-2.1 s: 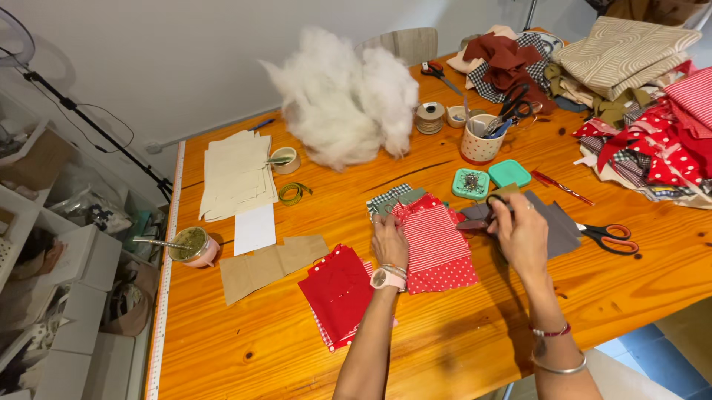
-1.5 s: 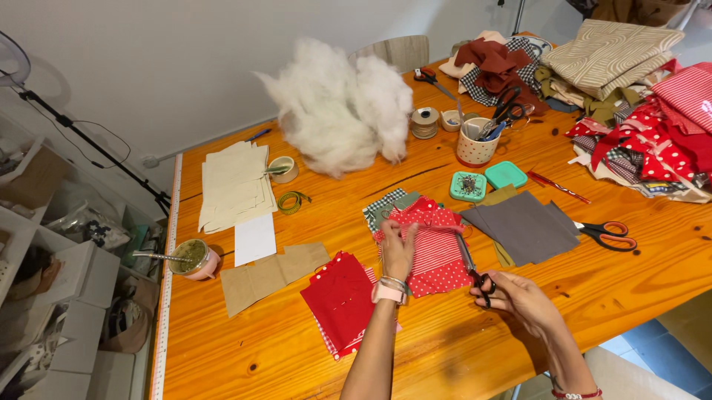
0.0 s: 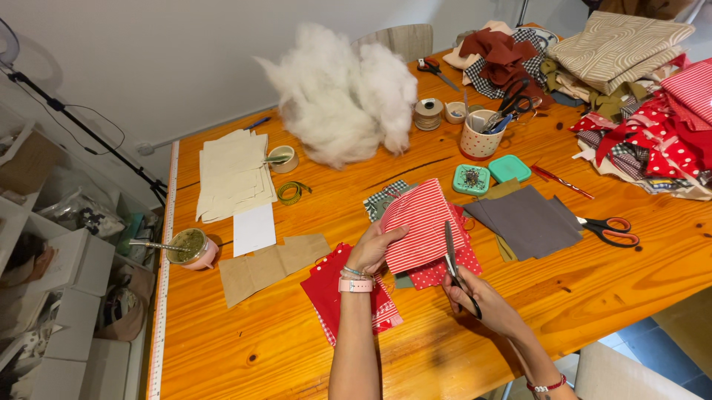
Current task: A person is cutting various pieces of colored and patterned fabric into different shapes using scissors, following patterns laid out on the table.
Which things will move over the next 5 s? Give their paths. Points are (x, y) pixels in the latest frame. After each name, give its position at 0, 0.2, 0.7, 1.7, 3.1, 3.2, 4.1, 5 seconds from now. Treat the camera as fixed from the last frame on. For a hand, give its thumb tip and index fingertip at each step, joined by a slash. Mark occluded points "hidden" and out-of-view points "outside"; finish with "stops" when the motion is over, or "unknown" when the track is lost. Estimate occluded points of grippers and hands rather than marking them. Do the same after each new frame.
black-handled metal scissors: (454, 270) (450, 272) (445, 276) (445, 267) (443, 263) (443, 263) (449, 255) (445, 243)
left hand: (409, 227)/(411, 211) (405, 226)/(407, 209) (403, 227)/(407, 223) (414, 228)/(414, 212) (423, 233)/(415, 209) (423, 233)/(416, 209) (427, 222)/(424, 214) (430, 212)/(418, 207)
right hand: (446, 289)/(444, 290) (445, 294)/(443, 292) (439, 301)/(440, 298) (437, 285)/(438, 288) (436, 283)/(437, 286) (435, 285)/(438, 287) (449, 274)/(431, 274) (430, 265)/(430, 267)

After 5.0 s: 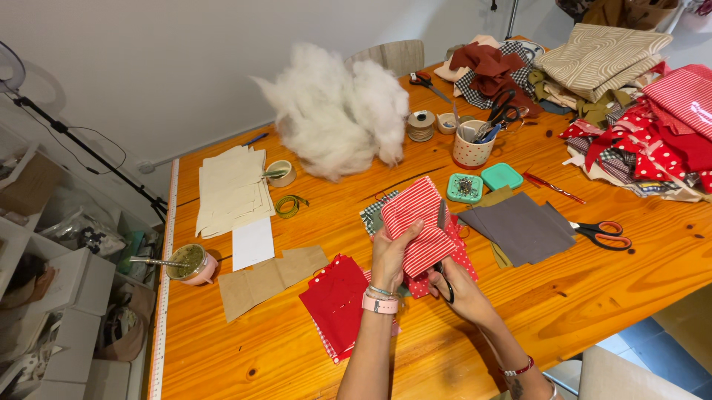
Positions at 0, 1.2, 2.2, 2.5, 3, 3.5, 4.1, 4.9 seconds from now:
black-handled metal scissors: (441, 251) (450, 239) (457, 262) (458, 262) (460, 263) (465, 271) (464, 267) (459, 265)
red and white striped fabric piece: (419, 226) (424, 230) (416, 250) (414, 252) (415, 256) (414, 263) (417, 266) (416, 260)
left hand: (424, 221)/(413, 217) (438, 229)/(422, 217) (425, 254)/(417, 234) (426, 256)/(418, 239) (419, 249)/(413, 240) (418, 248)/(411, 251) (426, 253)/(418, 256) (418, 247)/(404, 242)
right hand: (426, 274)/(427, 276) (436, 265)/(430, 282) (454, 288)/(454, 274) (455, 291)/(460, 281) (461, 301)/(465, 282) (472, 311)/(474, 289) (467, 294)/(466, 284) (467, 303)/(469, 285)

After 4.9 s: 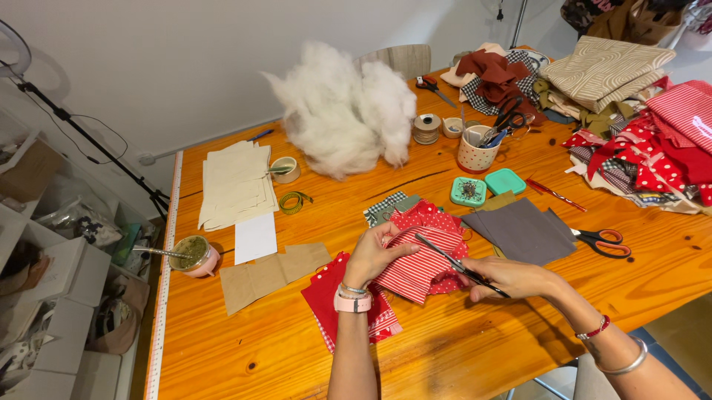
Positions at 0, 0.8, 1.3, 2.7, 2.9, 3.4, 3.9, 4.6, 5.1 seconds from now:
black-handled metal scissors: (459, 267) (441, 256) (435, 257) (434, 247) (433, 247) (435, 247) (436, 244) (459, 224) (456, 222)
left hand: (420, 247)/(406, 242) (424, 242)/(414, 233) (416, 223)/(413, 220) (423, 226)/(419, 223) (422, 226)/(419, 223) (425, 228)/(421, 224) (423, 229)/(420, 225) (416, 236)/(416, 230) (433, 243)/(434, 237)
right hand: (466, 304)/(468, 287) (439, 288)/(442, 287) (429, 295)/(441, 291) (424, 278)/(434, 286) (422, 276)/(434, 286) (428, 275)/(417, 252) (427, 273)/(418, 255) (433, 256)/(444, 237) (432, 251)/(443, 236)

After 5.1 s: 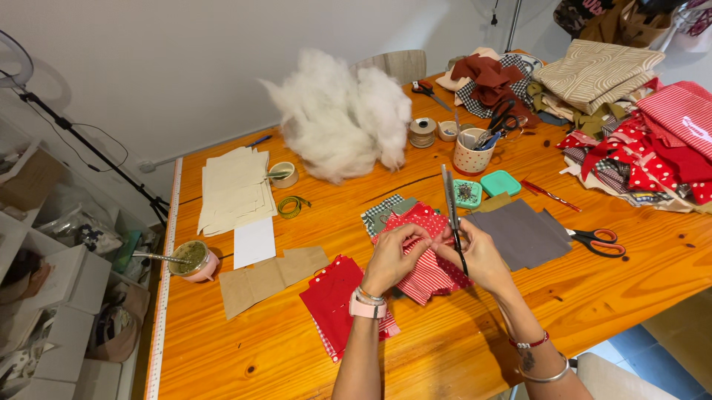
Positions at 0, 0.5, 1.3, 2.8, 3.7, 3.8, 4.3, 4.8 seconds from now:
black-handled metal scissors: (454, 222) (471, 204) (472, 211) (448, 250) (446, 254) (446, 253) (444, 250) (447, 242)
red and white striped fabric piece: (424, 270) (415, 233) (400, 219) (413, 206) (416, 209) (417, 209) (416, 209) (423, 214)
left hand: (431, 244)/(432, 238) (436, 244)/(435, 295) (432, 219)/(432, 230) (435, 233)/(430, 238) (428, 226)/(424, 235) (427, 227)/(423, 239) (431, 222)/(425, 228) (415, 225)/(412, 233)
right hand: (431, 251)/(441, 236) (438, 225)/(453, 216) (441, 225)/(455, 219) (434, 273)/(441, 271) (437, 273)/(435, 271) (439, 271)/(436, 271) (430, 280)/(439, 275) (442, 266)/(431, 270)

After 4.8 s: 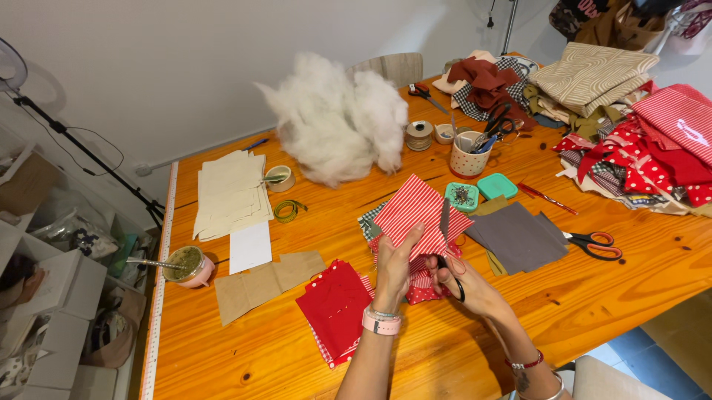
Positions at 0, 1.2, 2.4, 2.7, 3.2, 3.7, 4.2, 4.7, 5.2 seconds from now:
black-handled metal scissors: (444, 247) (452, 238) (455, 264) (452, 261) (452, 268) (455, 267) (450, 263) (446, 267) (442, 262)
red and white striped fabric piece: (419, 218) (418, 217) (411, 227) (410, 229) (415, 236) stops
left hand: (411, 230)/(409, 237) (413, 237)/(411, 238) (410, 222)/(409, 225) (406, 224)/(406, 225) (415, 233)/(414, 228) (419, 237)/(414, 226) (418, 238)/(407, 223) (423, 239)/(400, 220) (423, 241)/(400, 220)
right hand: (438, 271)/(428, 274) (441, 264)/(432, 266) (446, 284)/(444, 276) (444, 285)/(447, 278) (446, 305)/(451, 287) (450, 289)/(442, 277) (445, 286)/(445, 281) (442, 304)/(447, 288) (439, 295)/(441, 284)

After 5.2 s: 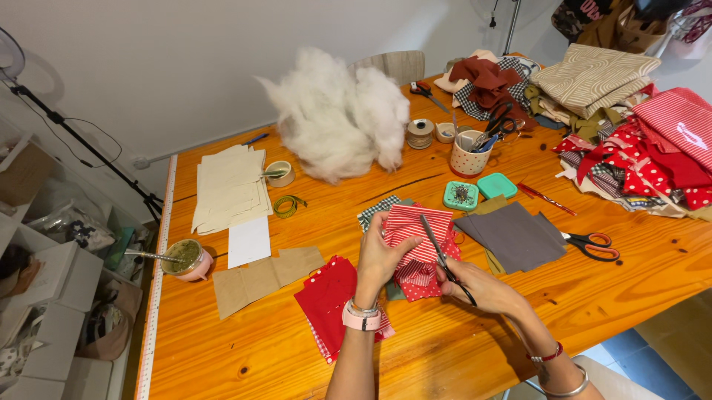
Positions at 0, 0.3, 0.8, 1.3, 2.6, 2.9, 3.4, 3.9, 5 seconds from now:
red and white striped fabric piece: (416, 234) (417, 235) (415, 232) (418, 236) (414, 239) (411, 244) (411, 252) stops
left hand: (424, 238)/(401, 216) (427, 229)/(416, 230) (424, 221)/(414, 226) (429, 228)/(419, 227) (424, 226)/(417, 230) (406, 218)/(406, 223) (417, 235)/(412, 235) (413, 235)/(409, 236) (420, 250)/(398, 223)
right hand: (438, 292)/(440, 281) (442, 288)/(439, 283) (428, 277)/(421, 277) (440, 271)/(426, 276) (427, 277)/(422, 264) (438, 290)/(434, 285) (443, 287)/(449, 287) (447, 289)/(449, 285) (452, 291)/(450, 280)

